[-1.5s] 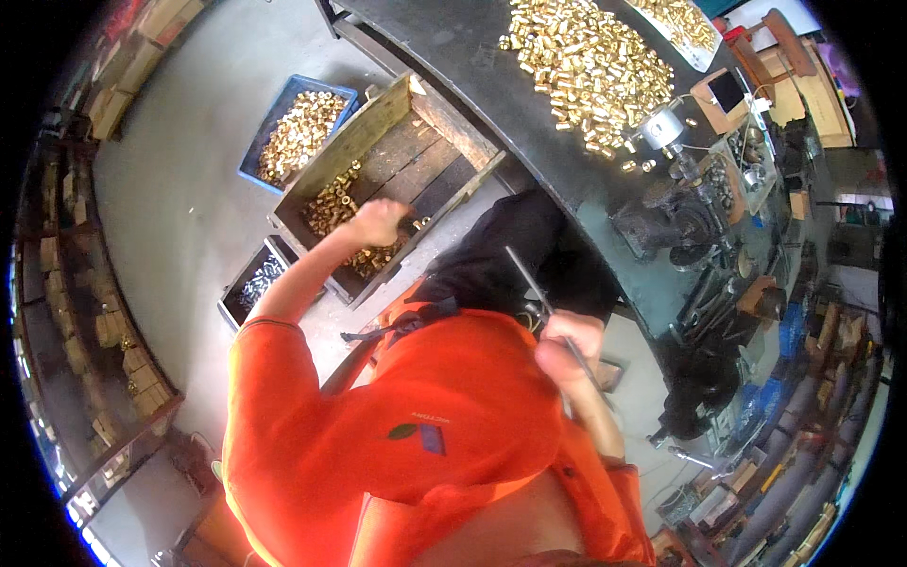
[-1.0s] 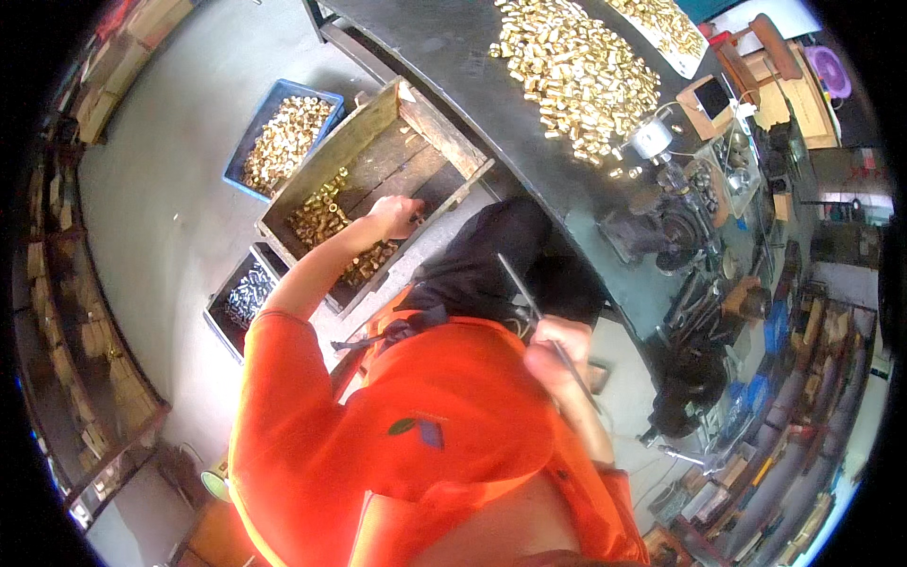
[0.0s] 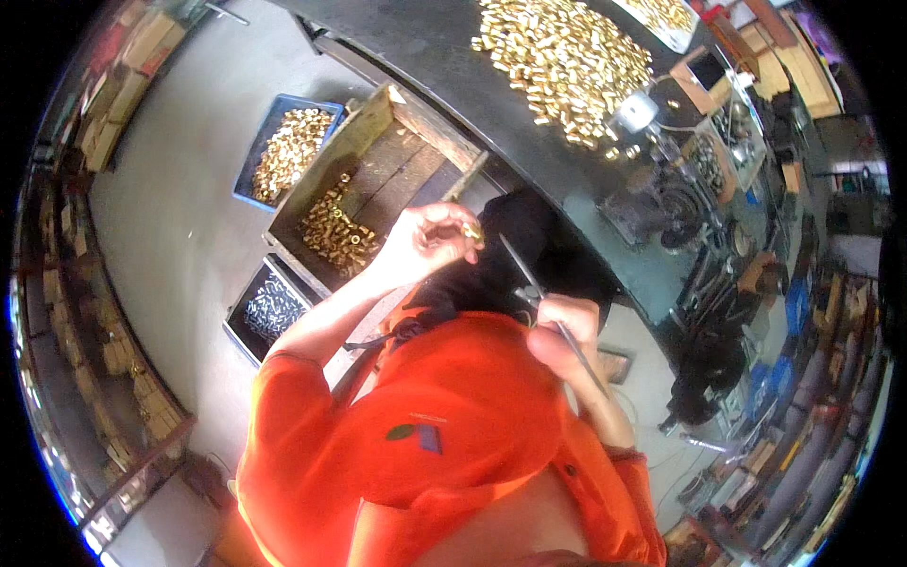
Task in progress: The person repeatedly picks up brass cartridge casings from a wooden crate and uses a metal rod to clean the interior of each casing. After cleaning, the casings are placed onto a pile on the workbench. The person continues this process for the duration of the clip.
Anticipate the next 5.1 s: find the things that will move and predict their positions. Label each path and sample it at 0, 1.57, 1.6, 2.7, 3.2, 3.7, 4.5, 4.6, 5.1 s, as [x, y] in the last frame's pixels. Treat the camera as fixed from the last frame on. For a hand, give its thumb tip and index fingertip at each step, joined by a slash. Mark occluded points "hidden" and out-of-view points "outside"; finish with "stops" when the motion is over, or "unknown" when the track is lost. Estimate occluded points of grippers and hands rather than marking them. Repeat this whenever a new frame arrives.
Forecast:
thin metal rod: [550, 308] [560, 322] [561, 325] [564, 320] [551, 306] [554, 319] [548, 322] [547, 321] [534, 317]
brass casing: [472, 231] [500, 249] [501, 250] hidden hidden hidden hidden hidden hidden
left hand: [468, 246]/[474, 230] [496, 256]/[505, 245] [497, 258]/[506, 247] [504, 123]/[506, 109] [382, 245]/[390, 234] [384, 245]/[387, 237] [378, 240]/[382, 232] [379, 238]/[383, 229] [371, 236]/[372, 222]
right hand: [527, 332]/[556, 331] [538, 348]/[565, 346] [536, 344]/[563, 341] [544, 339]/[570, 345] [537, 334]/[562, 336] [534, 340]/[560, 341] [529, 335]/[552, 336] [529, 335]/[552, 337] [515, 330]/[539, 332]

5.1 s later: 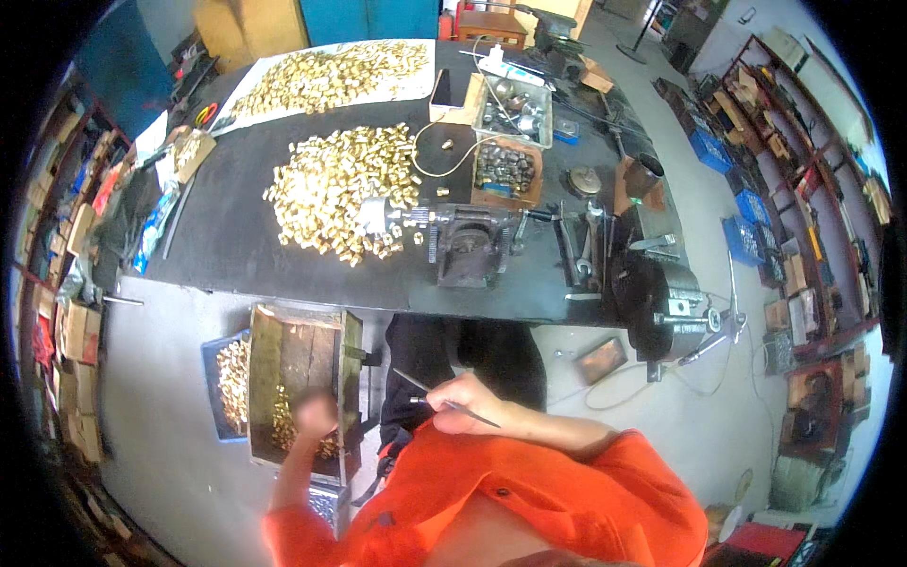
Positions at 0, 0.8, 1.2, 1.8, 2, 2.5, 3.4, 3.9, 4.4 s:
thin metal rod: [445, 401] [442, 400] [441, 402] [442, 399] [442, 395] [439, 388] [451, 397] [428, 391] [453, 399]
brass casing: hidden hidden hidden hidden [322, 376] [394, 385] [377, 369] [396, 370] [360, 306]
left hand: [335, 415]/[328, 404] [333, 405]/[329, 402] [319, 394]/[321, 401] [321, 393]/[322, 391] [322, 381]/[323, 369] [382, 371]/[402, 385] [381, 374]/[377, 363] [395, 377]/[392, 363] [366, 308]/[360, 305]
right hand: [439, 419]/[457, 409] [437, 417]/[454, 409] [435, 418]/[454, 411] [438, 418]/[453, 409] [437, 415]/[453, 404] [431, 412]/[447, 396] [442, 429]/[472, 408] [414, 407]/[430, 395] [445, 417]/[466, 404]

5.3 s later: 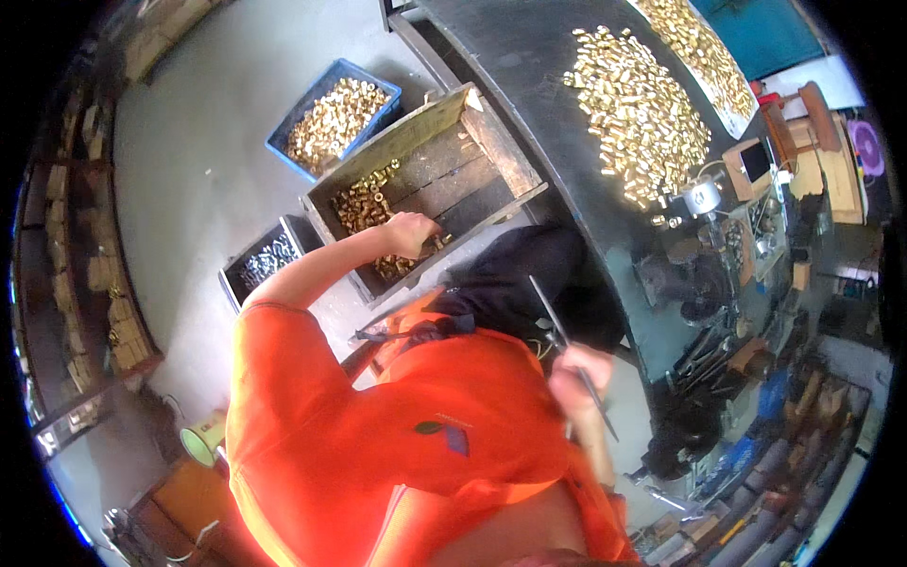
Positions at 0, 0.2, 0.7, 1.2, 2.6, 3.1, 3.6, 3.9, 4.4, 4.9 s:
thin metal rod: [572, 354] [569, 354] [556, 335] [563, 327] [578, 370] [571, 359] [581, 366] [572, 369] [577, 358] [573, 358]
brass casing: hidden hidden hidden [505, 287] [525, 279] [533, 272] hidden hidden hidden hidden
left hand: [420, 247]/[437, 236] [432, 256]/[439, 246] [429, 258]/[439, 252] [504, 258]/[507, 289] [518, 283]/[532, 274] [528, 277]/[541, 265] [642, 134]/[649, 113] [461, 204]/[468, 190] [436, 245]/[438, 237] [448, 241]/[450, 235]
right hand: [549, 375]/[575, 377] [545, 376]/[571, 380] [528, 355]/[562, 363] [540, 342]/[564, 345] [559, 395]/[583, 395] [548, 367]/[570, 369] [560, 377]/[583, 384] [552, 382]/[572, 388] [558, 374]/[572, 379] [557, 376]/[572, 379]

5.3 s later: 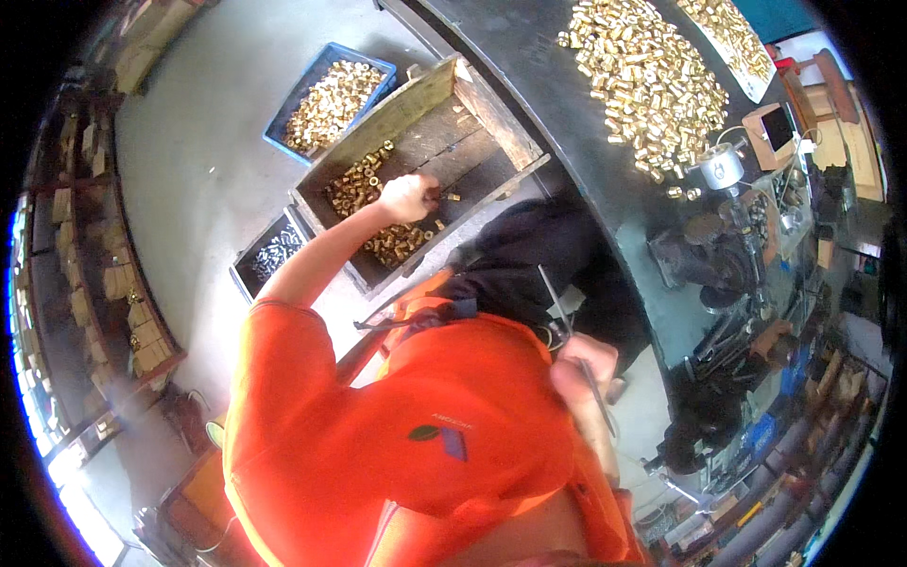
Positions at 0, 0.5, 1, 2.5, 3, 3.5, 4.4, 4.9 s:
thin metal rod: [578, 350] [579, 349] [576, 332] [565, 339] [602, 348] [589, 343] [579, 348] [579, 337]
brass casing: hidden hidden [526, 272] [530, 266] [625, 170] hidden hidden hidden
left hand: [433, 207]/[432, 195] [442, 196]/[446, 183] [519, 283]/[529, 273] [521, 275]/[538, 259] [622, 173]/[625, 163] [480, 156]/[496, 148] [432, 226]/[434, 220] [514, 291]/[525, 281]
right hand: [558, 365]/[577, 368] [558, 364]/[577, 369] [548, 344]/[575, 343] [538, 339]/[560, 340] [581, 354]/[601, 366] [571, 362]/[586, 369] [554, 365]/[574, 366] [551, 354]/[576, 353]

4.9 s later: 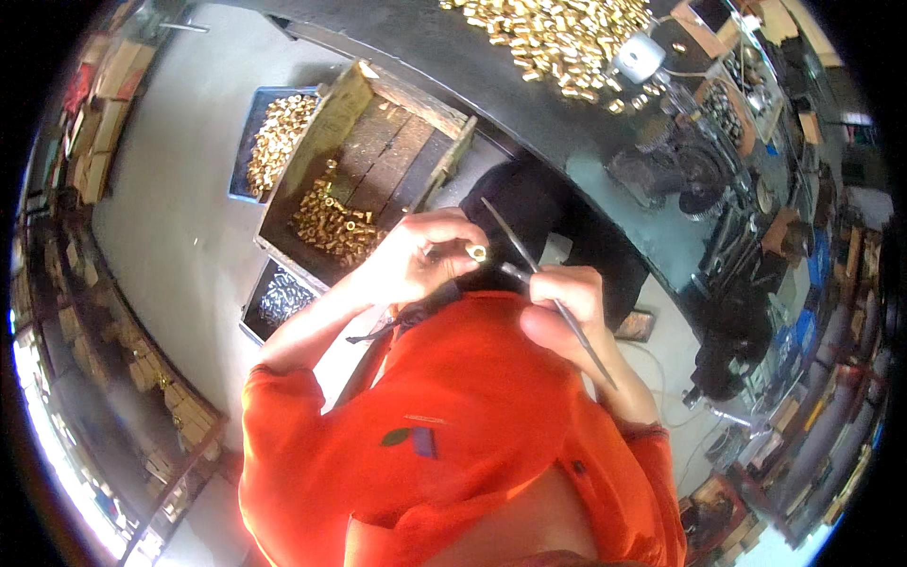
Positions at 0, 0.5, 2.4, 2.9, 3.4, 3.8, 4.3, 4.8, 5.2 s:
thin metal rod: [550, 291] [553, 290] [540, 284] [593, 293] [576, 298] [565, 290] [550, 291] [538, 283] [548, 279]
brass casing: [478, 252] [512, 264] [502, 224] [567, 109] hidden hidden hidden hidden hidden
brass casing: hidden hidden hidden hidden hidden hidden [445, 223] [498, 259] [507, 248]
left hand: [470, 263]/[478, 249] [513, 275]/[523, 254] [493, 233]/[506, 218] [567, 119]/[561, 109] [438, 95]/[447, 80] [376, 218]/[372, 213] [437, 204]/[446, 212] [506, 249]/[497, 260] [513, 259]/[515, 249]
right hand: [524, 316]/[553, 308] [525, 307]/[551, 302] [507, 287]/[530, 278] [567, 306]/[595, 317] [549, 318]/[579, 320] [536, 319]/[572, 313] [527, 311]/[557, 306] [515, 304]/[540, 300] [524, 291]/[546, 291]

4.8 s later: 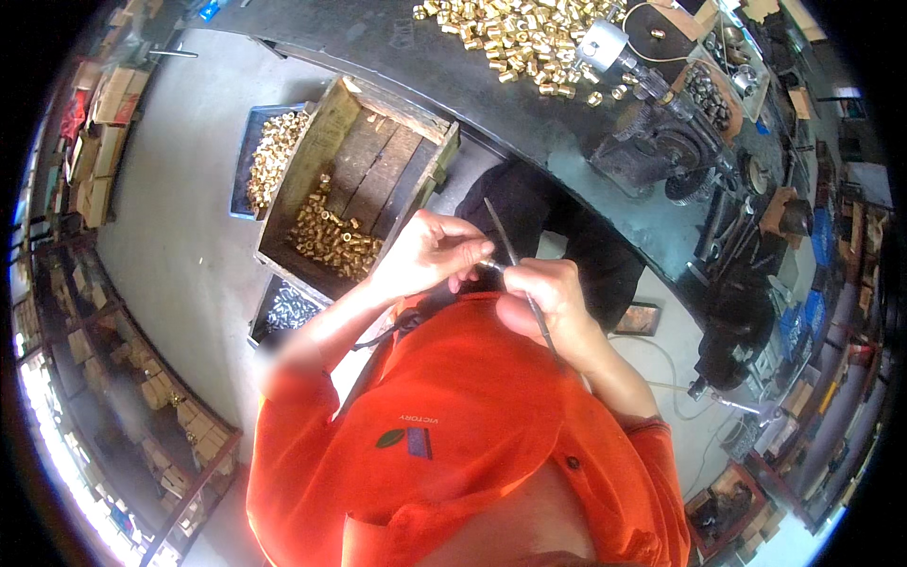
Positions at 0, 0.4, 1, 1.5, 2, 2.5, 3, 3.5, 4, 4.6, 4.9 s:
thin metal rod: [524, 281] [534, 276] [539, 308] [544, 287] [566, 283] [545, 289] [549, 290] [539, 283] [540, 276] [541, 295] [528, 288]
brass casing: [483, 259] [490, 248] [458, 221] [487, 213] hidden hidden hidden hidden hidden hidden hidden
brass casing: hidden hidden hidden hidden hidden hidden hidden [478, 253] [495, 250] [467, 217] [474, 212]
left hand: [489, 249]/[483, 260] [497, 258]/[499, 249] [458, 231]/[459, 215] [483, 225]/[488, 210] [550, 35]/[554, 8] [360, 212]/[355, 207] [370, 208]/[368, 207] [472, 258]/[478, 247] [493, 253]/[498, 244] [469, 229]/[474, 211] [472, 226]/[478, 209]
right hand: [502, 303]/[527, 297] [511, 289]/[534, 288] [512, 335]/[545, 329] [509, 298]/[541, 296] [535, 301]/[572, 306] [513, 316]/[559, 308] [522, 311]/[560, 310] [511, 307]/[542, 299] [516, 293]/[540, 290] [512, 316]/[538, 311] [497, 296]/[522, 290]

